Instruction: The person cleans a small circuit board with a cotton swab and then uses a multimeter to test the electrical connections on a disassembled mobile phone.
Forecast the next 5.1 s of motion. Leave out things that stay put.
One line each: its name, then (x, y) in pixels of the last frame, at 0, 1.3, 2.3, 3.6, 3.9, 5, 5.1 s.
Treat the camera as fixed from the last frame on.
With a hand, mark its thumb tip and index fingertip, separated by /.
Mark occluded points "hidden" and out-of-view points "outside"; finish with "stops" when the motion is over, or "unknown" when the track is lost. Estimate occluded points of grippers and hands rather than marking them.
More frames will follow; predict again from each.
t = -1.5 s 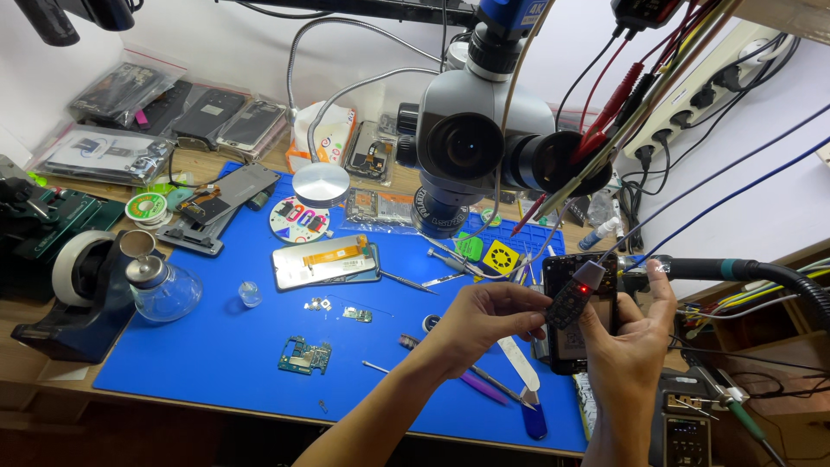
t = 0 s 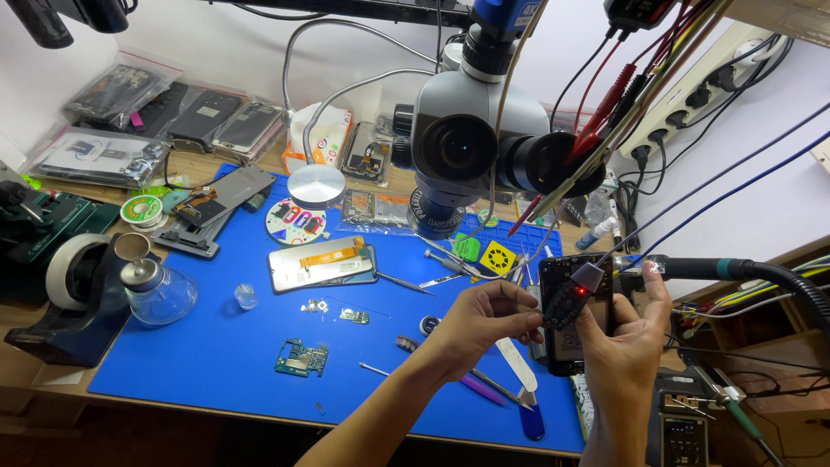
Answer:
disassembled black phone: (571, 327) (582, 336) (580, 332) (608, 387) (600, 381) (553, 352) (546, 348)
small tester board with red LED on blue cable: (572, 298) (586, 306) (571, 291) (564, 292) (560, 297) (527, 287) (526, 290)
left hand: (539, 320)/(533, 308) (549, 326)/(543, 312) (533, 304)/(531, 296) (577, 311)/(579, 312) (556, 310)/(560, 313) (515, 292)/(525, 285) (515, 295)/(523, 288)
right hand: (576, 299)/(648, 263) (585, 308)/(661, 273) (579, 309)/(655, 276) (608, 375)/(675, 349) (598, 367)/(666, 338) (544, 340)/(596, 294) (536, 335)/(584, 287)

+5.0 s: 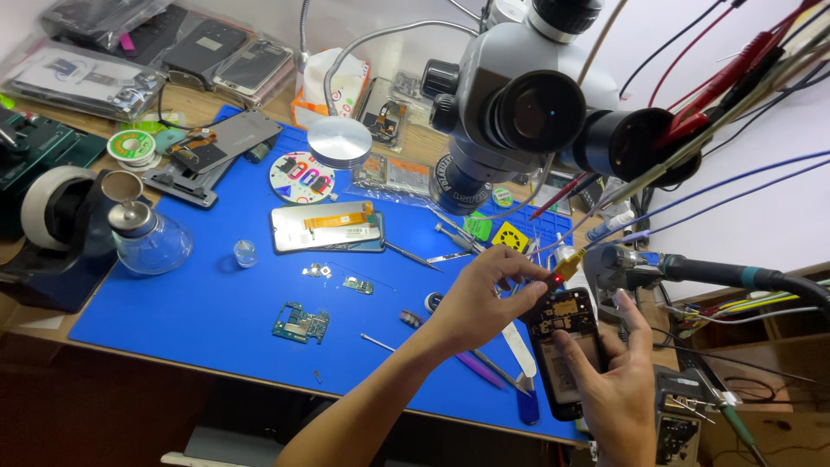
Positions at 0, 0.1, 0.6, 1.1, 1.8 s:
disassembled black phone: (568, 350) (561, 345) (537, 321) (528, 337) (530, 344)
left hand: (541, 286)/(551, 278) (541, 289)/(548, 282) (517, 302)/(504, 253) (518, 307)/(532, 300) (520, 313)/(535, 293)
right hand: (563, 338)/(620, 294) (554, 331)/(608, 286) (535, 300)/(583, 263) (575, 277)/(634, 246) (596, 278)/(659, 252)

